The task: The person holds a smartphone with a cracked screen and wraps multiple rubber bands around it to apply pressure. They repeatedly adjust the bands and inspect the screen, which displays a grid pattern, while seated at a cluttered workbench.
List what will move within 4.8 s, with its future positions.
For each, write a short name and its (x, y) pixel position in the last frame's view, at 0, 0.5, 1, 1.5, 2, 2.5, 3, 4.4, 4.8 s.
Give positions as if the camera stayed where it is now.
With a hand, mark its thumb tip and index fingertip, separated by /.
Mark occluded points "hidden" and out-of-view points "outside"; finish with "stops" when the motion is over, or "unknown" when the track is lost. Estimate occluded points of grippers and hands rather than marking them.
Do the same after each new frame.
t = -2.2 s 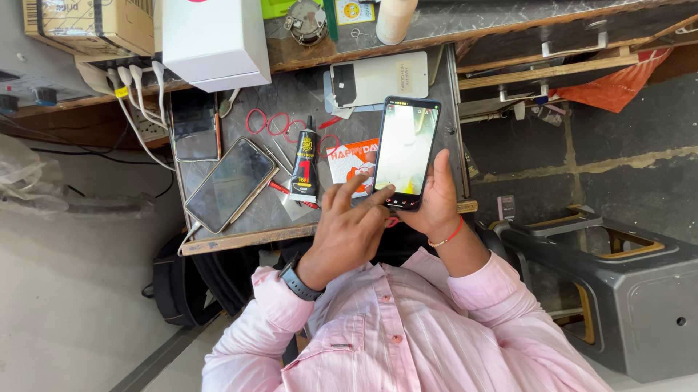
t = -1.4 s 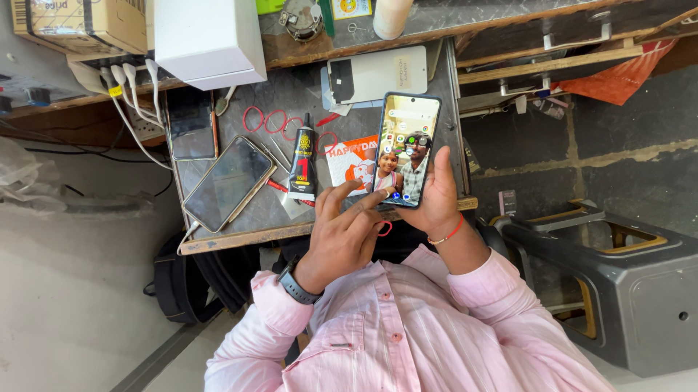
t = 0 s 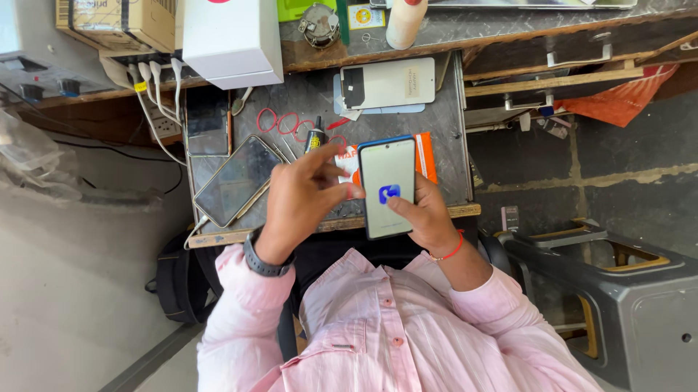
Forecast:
blue smartphone: (388, 187) (439, 160) (415, 172) (418, 170) (423, 164) (425, 173) stops
red rubber band: (377, 258) (371, 202) (404, 168) (405, 169) (410, 157) (411, 168) stops
left hand: (357, 189)/(342, 150) (382, 223)/(367, 197) (395, 223)/(380, 179) (391, 213)/(383, 197) (384, 215)/(381, 175) (289, 125)/(286, 121) (297, 179)/(300, 179) (327, 292)/(330, 287) (337, 325)/(337, 327)
right hand: (390, 199)/(384, 175) (429, 173)/(433, 149) (411, 183)/(414, 154) (412, 178)/(418, 152) (419, 172)/(427, 143) (423, 179)/(432, 146) (423, 180)/(426, 149) (420, 183)/(423, 156) (421, 183)/(424, 155)

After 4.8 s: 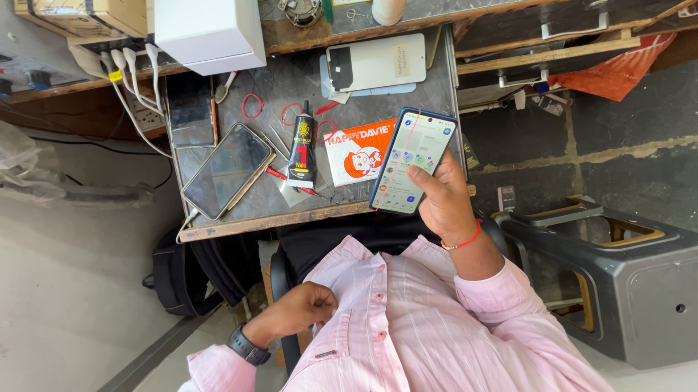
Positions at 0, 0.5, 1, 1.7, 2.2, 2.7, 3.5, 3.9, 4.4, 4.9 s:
blue smartphone: (412, 161) (407, 163) (382, 193) (405, 169) (381, 195) (381, 197) (377, 203) (377, 202) (428, 149) (432, 147)
red rubber band: (401, 157) (395, 158) (367, 192) (389, 166) (367, 195) (366, 197) (362, 203) (360, 202) (413, 143) (417, 140)
red rubber band: hidden hidden (369, 180) (397, 168) (367, 200) (367, 200) (359, 207) (355, 208) (419, 150) (422, 143)
left hand: (331, 315)/(332, 318) (317, 309)/(323, 283) (374, 202)/(363, 131) (377, 204)/(367, 164) (367, 157)/(366, 148) (366, 157)/(355, 152) (357, 140)/(347, 153) (356, 139)/(348, 151) (396, 212)/(371, 169) (383, 207)/(372, 178)
right hand: (410, 170)/(412, 141) (405, 171)/(407, 141) (382, 202)/(373, 176) (402, 179)/(404, 150) (382, 200)/(374, 169) (382, 201)/(375, 170) (378, 206)/(368, 179) (379, 205)/(370, 177) (431, 154)/(432, 123) (435, 152)/(436, 118)

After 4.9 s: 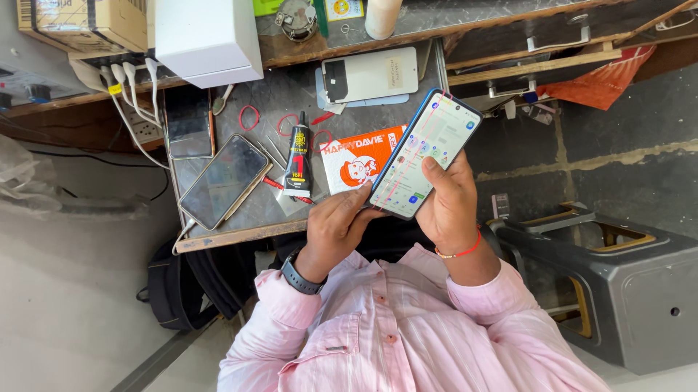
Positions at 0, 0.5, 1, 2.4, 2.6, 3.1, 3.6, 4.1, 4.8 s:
blue smartphone: (424, 155) (419, 170) (435, 196) (379, 227) (375, 222) (441, 175) (404, 206) (405, 205) (389, 224)
red rubber band: (410, 148) (404, 163) hidden (393, 224) (391, 219) (459, 187) (419, 212) (419, 213) (405, 223)
red rubber band: (414, 150) (409, 165) hidden (388, 225) (386, 220) (453, 184) (416, 209) (414, 210) (400, 223)
red rubber band: (322, 139) (322, 139) (322, 139) (334, 199) (327, 201) (360, 223) (396, 205) (389, 203) (368, 230)
left hand: (378, 213)/(368, 185) (366, 213)/(370, 184) (329, 174)/(332, 170) (332, 201)/(342, 189) (341, 208)/(336, 172) (369, 238)/(367, 210) (384, 248)/(377, 203) (365, 220)/(364, 199) (356, 198)/(358, 170)
right hand: (428, 159)/(428, 127) (483, 155)/(430, 123) (454, 190)/(440, 180) (373, 218)/(361, 197) (367, 218)/(358, 198) (435, 173)/(439, 160) (404, 198)/(401, 185) (400, 195)/(400, 183) (384, 216)/(380, 196)

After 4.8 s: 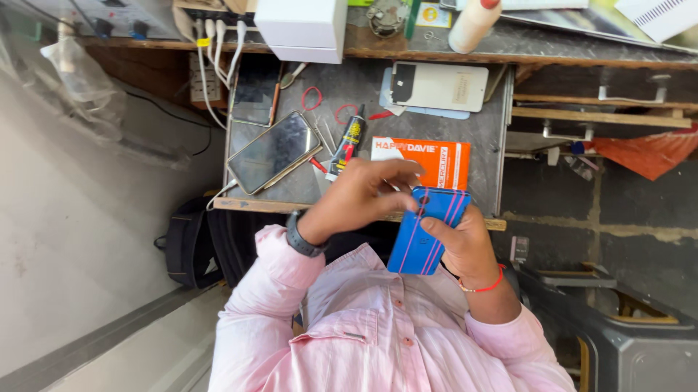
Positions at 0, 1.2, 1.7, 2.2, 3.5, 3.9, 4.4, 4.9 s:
blue smartphone: (428, 231) (442, 244) (410, 227) (444, 206) (457, 191) (458, 194) (409, 231) (410, 239)
red rubber band: (444, 233) hidden hidden (459, 219) (470, 204) (472, 206) (427, 234) (412, 222)
red rubber band: (440, 232) hidden hidden (456, 215) (467, 200) (468, 202) (421, 233) (412, 223)
red rubber band: (414, 230) hidden (400, 231) (437, 203) (452, 190) (452, 191) (399, 231) (408, 222)
red rubber band: (312, 98) (400, 216) (400, 216) (433, 200) (452, 183) (454, 184) (398, 228) (412, 219)
left hand: (406, 197)/(415, 171) (371, 214)/(376, 224) (409, 225)/(406, 194) (415, 250)/(414, 207) (411, 244)/(408, 200) (408, 245)/(408, 202) (405, 215)/(409, 187) (404, 227)/(413, 209)
right hand: (426, 221)/(424, 201) (451, 229)/(440, 214) (405, 226)/(402, 211) (446, 199)/(449, 189) (485, 177)/(480, 157) (482, 181)/(477, 158) (417, 217)/(408, 201) (450, 225)/(408, 206)

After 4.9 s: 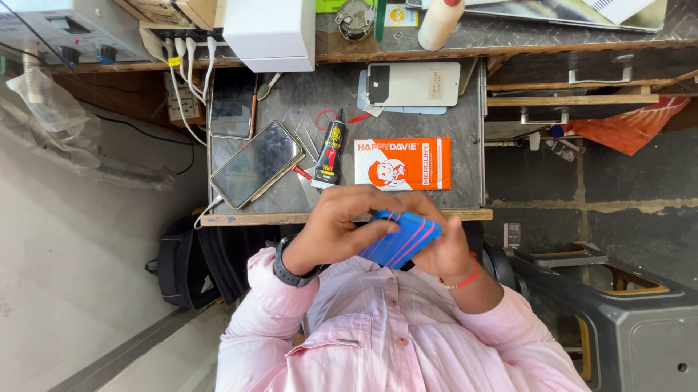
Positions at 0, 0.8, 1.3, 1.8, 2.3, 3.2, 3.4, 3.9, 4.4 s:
blue smartphone: (399, 238) (398, 206) (409, 202) (422, 196) (423, 199) (388, 231) (407, 223) (386, 230) (396, 234)
red rubber band: (402, 221) (380, 207) (393, 202) (405, 197) (404, 201) hidden hidden hidden hidden
red rubber band: (401, 221) (387, 207) (399, 202) (412, 198) (411, 201) hidden hidden hidden hidden
red rubber band: (398, 221) (410, 205) (420, 202) (433, 197) (432, 199) hidden hidden hidden hidden
red rubber band: (397, 219) (414, 206) (425, 202) (439, 197) (438, 199) hidden hidden hidden hidden
red rubber band: (325, 120) hidden hidden hidden hidden hidden (379, 226) (370, 212) (385, 218)
left hand: (392, 228)/(399, 209) (323, 108)/(314, 104) (346, 173)/(351, 162) (344, 318)/(337, 308) (320, 330)/(316, 334) (379, 253)/(396, 184) (350, 245)/(350, 201) (376, 263)/(390, 200) (381, 221)/(389, 201)
right hand: (437, 222)/(395, 206) (402, 213)/(391, 194) (409, 210)/(401, 192) (417, 207)/(413, 186) (417, 211)/(413, 185) (394, 243)/(396, 222) (414, 235)/(406, 219) (404, 242)/(402, 222) (402, 249)/(399, 230)

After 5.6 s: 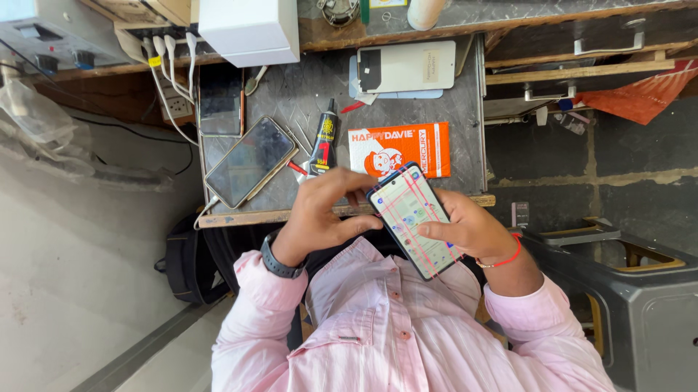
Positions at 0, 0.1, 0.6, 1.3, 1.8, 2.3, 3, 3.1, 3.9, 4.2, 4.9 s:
blue smartphone: (416, 221) (417, 222) (420, 222) (417, 229) (401, 234) (400, 227) (405, 217) (410, 205) (424, 206) (427, 206) (412, 196)
red rubber band: (401, 196) (403, 197) (405, 194) (402, 198) (383, 211) hidden hidden hidden hidden hidden hidden
red rubber band: hidden hidden hidden hidden hidden hidden hidden hidden hidden (360, 76) (318, 76)
white phone display panel: (406, 68) (406, 68) (406, 68) (406, 68) (406, 68) (406, 68) (406, 68) (406, 68) (422, 88) (413, 85) (413, 85)
light blue film sheet: (397, 95) (397, 95) (397, 95) (397, 95) (397, 95) (397, 95) (397, 95) (397, 95) (370, 102) (365, 91) (365, 91)
left hand: (382, 226)/(373, 183) (384, 225)/(378, 185) (376, 209)/(376, 185) (382, 235)/(374, 191) (366, 229)/(382, 171) (364, 196)/(377, 175) (389, 189)/(394, 167) (394, 126)/(385, 99) (366, 75)/(369, 66) (347, 77)/(348, 76) (386, 180)/(384, 178)
right hand: (421, 232)/(399, 207) (424, 231)/(401, 204) (427, 231)/(403, 203) (424, 236)/(400, 210) (404, 248)/(389, 222) (404, 237)/(392, 214) (442, 222)/(407, 206) (428, 224)/(409, 200) (445, 224)/(422, 190) (448, 223)/(426, 187) (419, 212)/(408, 192)

